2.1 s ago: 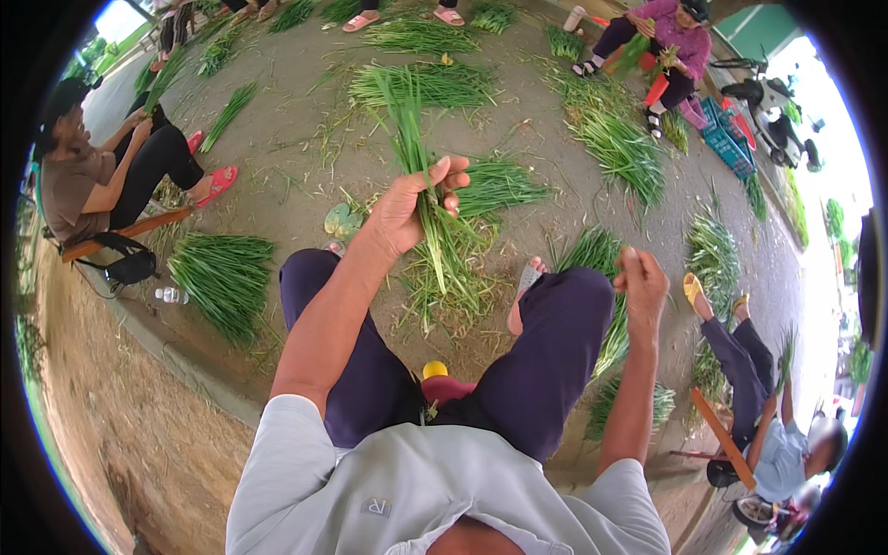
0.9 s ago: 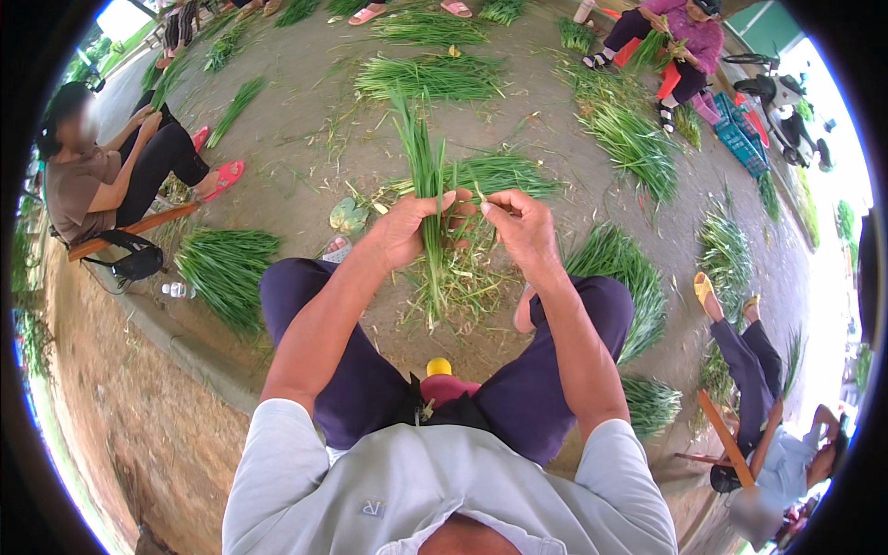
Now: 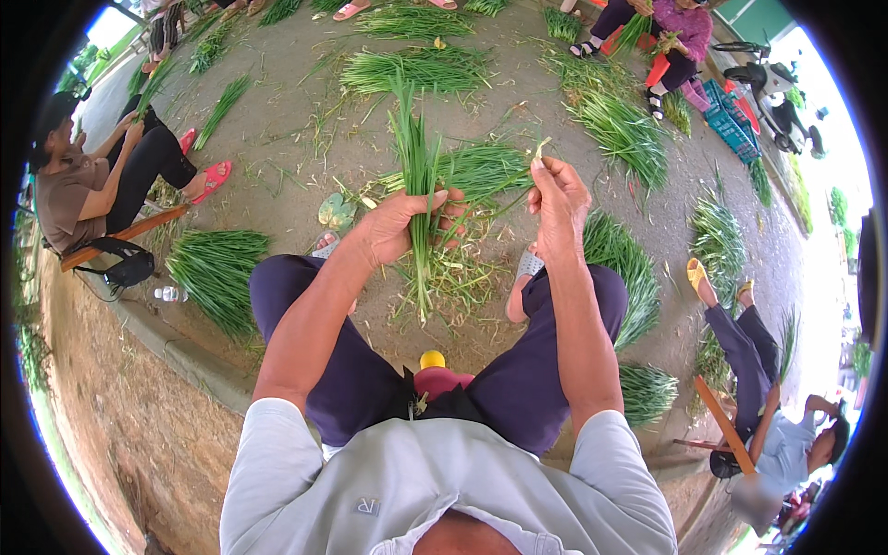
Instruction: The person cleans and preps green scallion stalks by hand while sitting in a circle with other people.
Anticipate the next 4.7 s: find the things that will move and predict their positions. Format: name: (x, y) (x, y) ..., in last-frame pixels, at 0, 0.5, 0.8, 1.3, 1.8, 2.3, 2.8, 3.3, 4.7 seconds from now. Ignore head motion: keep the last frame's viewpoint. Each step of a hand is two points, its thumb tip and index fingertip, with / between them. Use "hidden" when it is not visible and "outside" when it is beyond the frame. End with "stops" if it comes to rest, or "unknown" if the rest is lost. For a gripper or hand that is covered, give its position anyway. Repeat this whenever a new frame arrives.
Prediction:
bunch of green scallions: (419, 201) (398, 198) (392, 193) (399, 193) (413, 199) (411, 198) (403, 190) (399, 181) (371, 180)
thin wilted scallion leaf: (508, 204) (551, 191) (552, 201) hidden hidden hidden hidden hidden hidden
left hand: (445, 193)/(459, 197) (416, 172)/(428, 173) (411, 168)/(423, 167) (416, 168)/(430, 166) (432, 174)/(450, 174) (426, 169)/(448, 170) (406, 154)/(434, 151) (395, 147)/(421, 137) (375, 142)/(392, 145)
right hand: (538, 163)/(534, 163) (589, 163)/(584, 163) (578, 167)/(577, 167) (479, 212)/(484, 213) (460, 216)/(461, 219) (498, 187)/(497, 194) (509, 206)/(514, 205) (458, 215)/(459, 220) (473, 205)/(476, 212)

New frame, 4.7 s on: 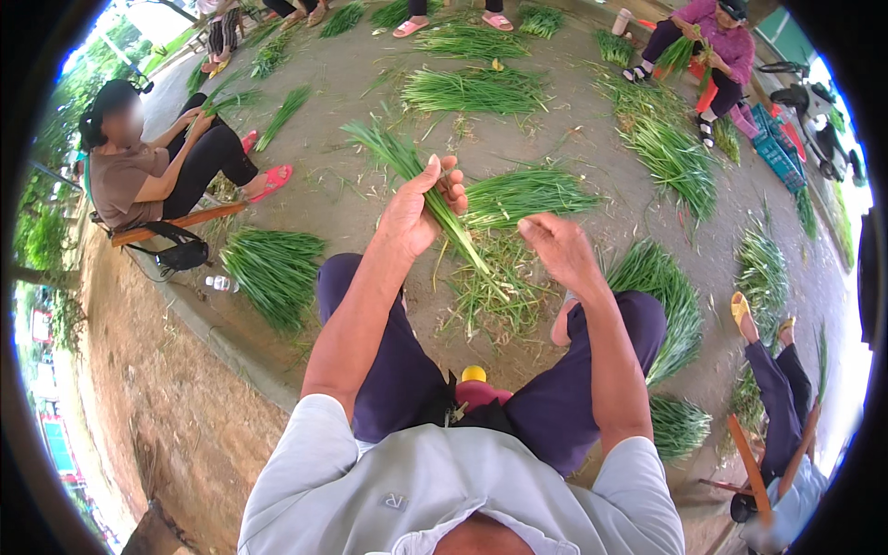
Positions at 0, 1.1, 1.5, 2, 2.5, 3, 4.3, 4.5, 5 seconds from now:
bunch of green scallions: (430, 194) (413, 198) (412, 192) (424, 197) (383, 188) (354, 190) (453, 193) (453, 193) (444, 189)
single scallion stalk: hidden hidden hidden hidden (517, 205) (604, 154) (497, 203) (497, 203) (487, 194)
left hand: (435, 159)/(451, 163) (408, 160)/(414, 158) (408, 156)/(418, 153) (424, 159)/(435, 156) (375, 152)/(381, 145) (353, 154)/(358, 155) (489, 200)/(482, 205) (490, 195)/(484, 209) (479, 189)/(472, 200)
right hand: (524, 225)/(528, 232) (477, 243)/(477, 259) (480, 258)/(479, 271) (476, 255)/(477, 268) (568, 216)/(568, 221) (617, 198)/(609, 206) (511, 215)/(509, 225) (521, 209)/(518, 218) (606, 180)/(596, 184)

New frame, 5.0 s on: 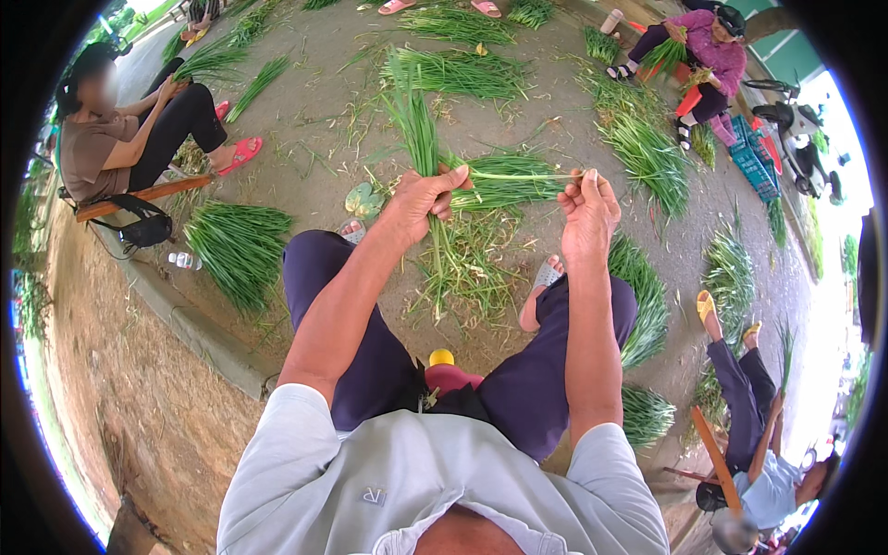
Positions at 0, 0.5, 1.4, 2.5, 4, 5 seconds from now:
bunch of green scallions: (427, 166) (433, 170) (421, 164) (448, 174) (443, 172) (439, 176)
single scallion stalk: (472, 175) (473, 185) (461, 175) (475, 200) stops
left hand: (464, 169)/(455, 180) (464, 174)/(460, 183) (453, 166)/(448, 176) (485, 187)/(471, 200) (481, 187)/(466, 197) (478, 182)/(464, 192)
right hand: (592, 171)/(581, 173) (543, 195)/(541, 206) (559, 179)/(552, 184) (483, 209)/(488, 215) (494, 210)/(501, 213) (490, 203)/(481, 214)

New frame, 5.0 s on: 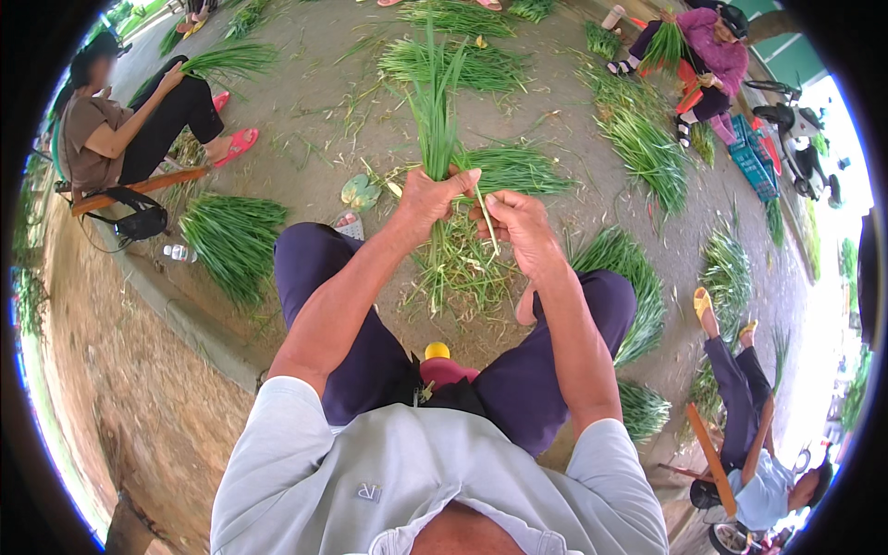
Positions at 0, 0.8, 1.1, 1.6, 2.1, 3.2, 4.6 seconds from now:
bunch of green scallions: (437, 166) (390, 154) (368, 156) (395, 154) (415, 154) (413, 180) (432, 169)
single scallion stalk: (477, 190) (446, 158) (411, 147) (442, 158) (461, 166) (695, 252) hidden
left hand: (476, 173)/(462, 184) (431, 144)/(419, 157) (404, 137)/(395, 150) (434, 144)/(425, 158) (454, 149)/(442, 161) (433, 146)/(440, 156) (451, 143)/(466, 154)
right hand: (488, 195)/(478, 205) (548, 184)/(535, 189) (570, 182)/(558, 187) (533, 214)/(529, 207) (526, 207)/(523, 207) (679, 278)/(670, 278) (507, 235)/(503, 235)

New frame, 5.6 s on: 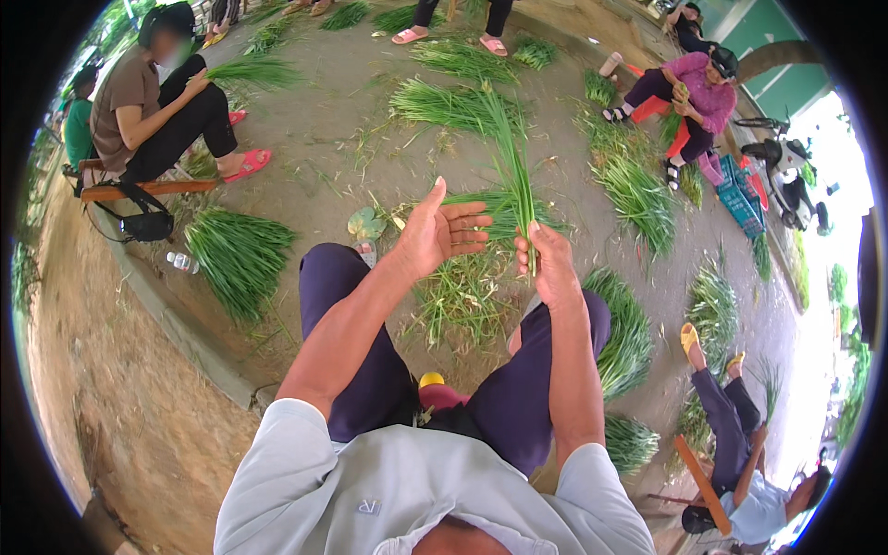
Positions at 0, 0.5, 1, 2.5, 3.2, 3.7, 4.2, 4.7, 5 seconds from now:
bunch of green scallions: (520, 187) (527, 203) (501, 201) (449, 194) (454, 173) (458, 186) (463, 196) (463, 197) (458, 190)
left hand: (441, 179)/(483, 206) (461, 265)/(490, 246) (497, 217)/(519, 239) (477, 204)/(480, 207) (480, 213)/(473, 214) (473, 213)/(474, 218) (473, 220)/(474, 223) (476, 213)/(479, 218) (475, 210)/(479, 213)
right hand: (533, 222)/(519, 231) (541, 232)/(526, 242) (513, 236)/(504, 249) (508, 224)/(489, 224) (477, 239)/(476, 239) (476, 241)/(475, 246) (476, 242)/(473, 249) (482, 240)/(482, 248) (489, 234)/(487, 241)

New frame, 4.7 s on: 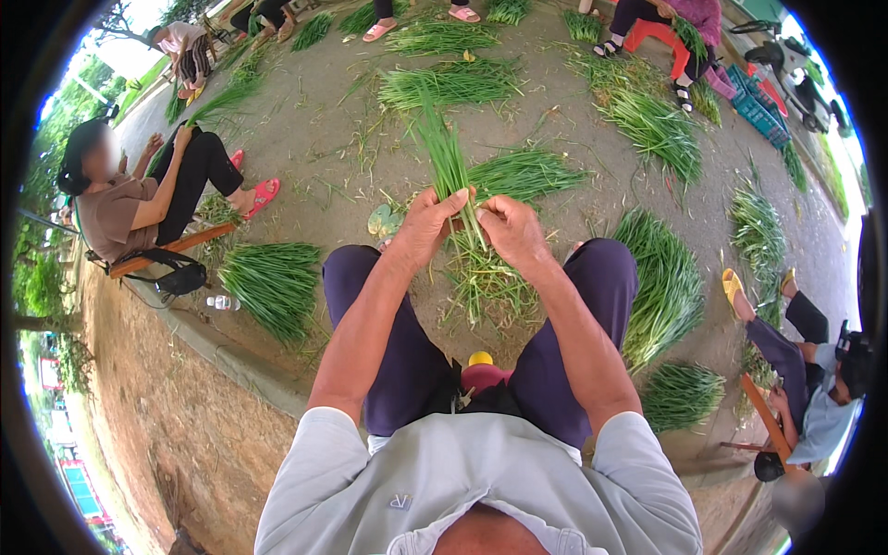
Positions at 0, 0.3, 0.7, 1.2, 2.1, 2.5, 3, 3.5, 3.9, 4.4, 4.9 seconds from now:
bunch of green scallions: (450, 175) (442, 170) (439, 167) (446, 166) (435, 173) (438, 173) (420, 165) (415, 164) (433, 170) (436, 171) (438, 175)
single scallion stalk: hidden hidden hidden hidden (461, 153) (460, 175) (482, 158) (469, 166) (459, 177) (460, 180) (464, 186)
left hand: (464, 189)/(472, 192) (462, 186)/(470, 187) (456, 181)/(466, 179) (465, 182)/(474, 181) (457, 189)/(463, 183) (473, 201)/(475, 196) (446, 176)/(450, 177) (450, 176)/(452, 181) (471, 184)/(463, 195) (470, 186)/(460, 196) (470, 191)/(458, 199)
right hand: (481, 213)/(485, 220) (486, 205)/(488, 213) (495, 197)/(489, 206) (498, 198)/(492, 206) (490, 195)/(487, 192) (483, 206)/(473, 204) (500, 195)/(492, 195) (491, 206)/(490, 206) (484, 216)/(488, 214) (487, 215)/(490, 216) (491, 213)/(496, 221)

